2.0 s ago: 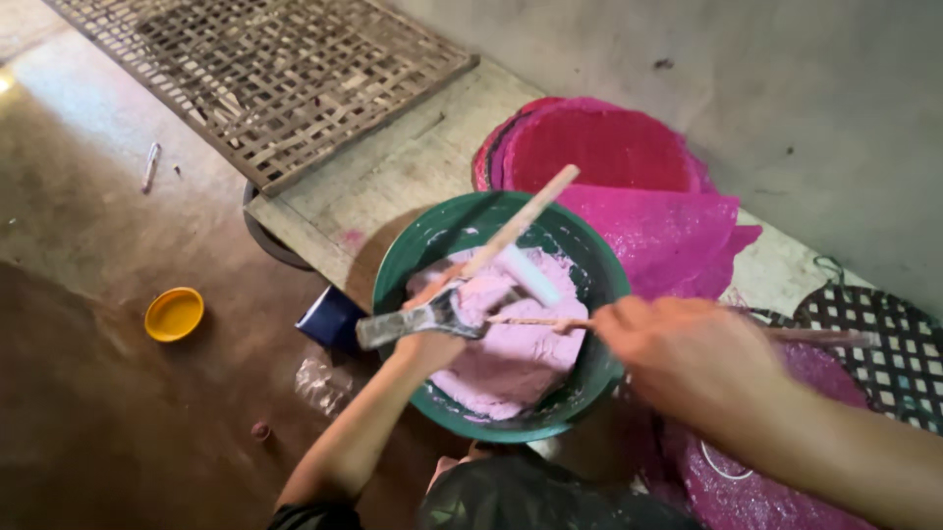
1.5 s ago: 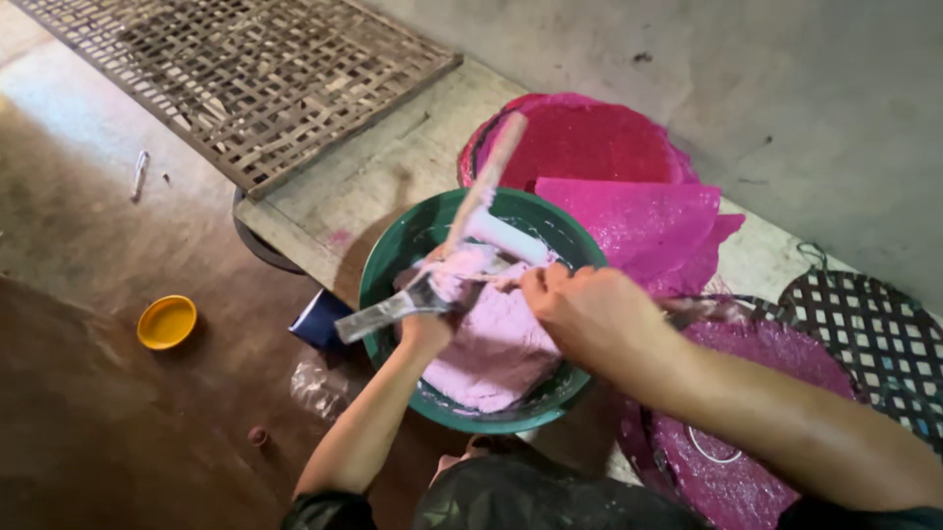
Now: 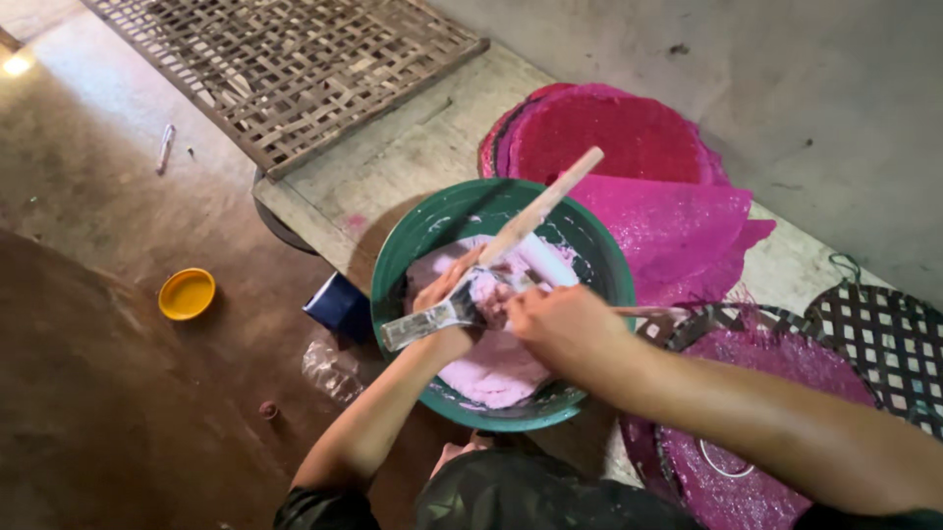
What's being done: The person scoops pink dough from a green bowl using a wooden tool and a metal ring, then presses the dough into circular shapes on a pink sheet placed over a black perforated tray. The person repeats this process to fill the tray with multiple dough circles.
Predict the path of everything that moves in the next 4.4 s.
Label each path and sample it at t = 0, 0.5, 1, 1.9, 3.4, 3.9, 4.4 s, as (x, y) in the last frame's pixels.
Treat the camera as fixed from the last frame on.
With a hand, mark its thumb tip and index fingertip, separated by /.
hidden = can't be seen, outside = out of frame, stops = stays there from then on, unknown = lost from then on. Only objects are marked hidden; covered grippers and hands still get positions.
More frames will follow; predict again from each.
wooden dough press with brass cylinder: (479, 284) (435, 232) (424, 221) (830, 485) (846, 446) (808, 424) (798, 393)
long thin spatula: (601, 311) (545, 359) (532, 350) (510, 279) stops
left hand: (490, 295)/(480, 249) (440, 239)/(429, 211) (448, 231)/(425, 201) (790, 513)/(792, 464) (754, 303)/(773, 312) (709, 300)/(735, 311) (724, 272)/(741, 285)
right hand: (533, 320)/(528, 305) (523, 339)/(512, 299) (524, 345)/(508, 312) outside (920, 490)/(852, 509) (875, 459)/(827, 511) (852, 438)/(817, 470)

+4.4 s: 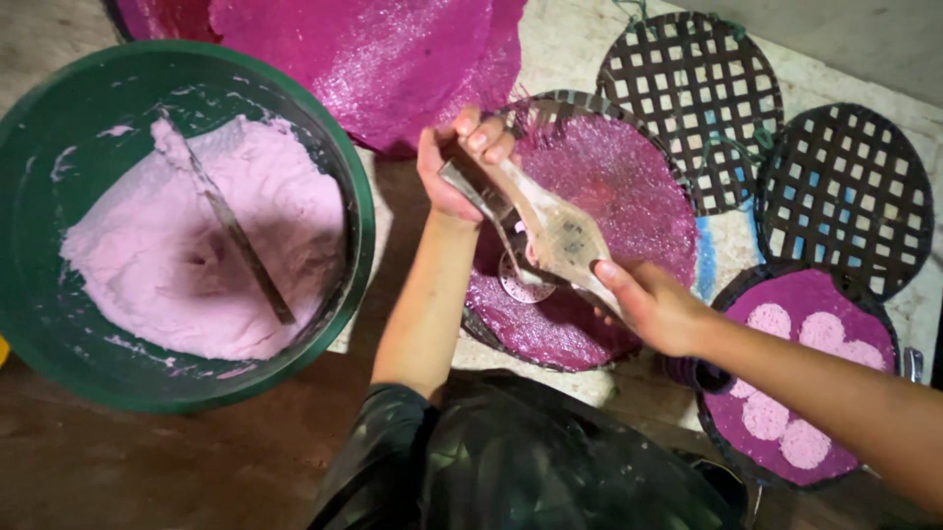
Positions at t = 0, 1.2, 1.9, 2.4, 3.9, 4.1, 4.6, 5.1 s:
wooden dough press with brass cylinder: (550, 238) (721, 291) (801, 318) (776, 313) (545, 213) (523, 206) (544, 211) (517, 213)
small white ring mold: (528, 274) (527, 272) (519, 212) (508, 217) (506, 248) stops
left hand: (438, 125)/(459, 136) (529, 300)/(492, 219) (527, 258)/(485, 172) (496, 263)/(502, 242) (435, 118)/(453, 137) (404, 103)/(429, 128) (434, 112)/(455, 133) (400, 110)/(446, 127)
right hand: (603, 264)/(591, 293) (760, 414)/(660, 301) (737, 422)/(709, 320) (729, 404)/(693, 320) (591, 230)/(601, 255) (564, 226)/(573, 247) (593, 228)/(609, 269) (570, 239)/(561, 246)

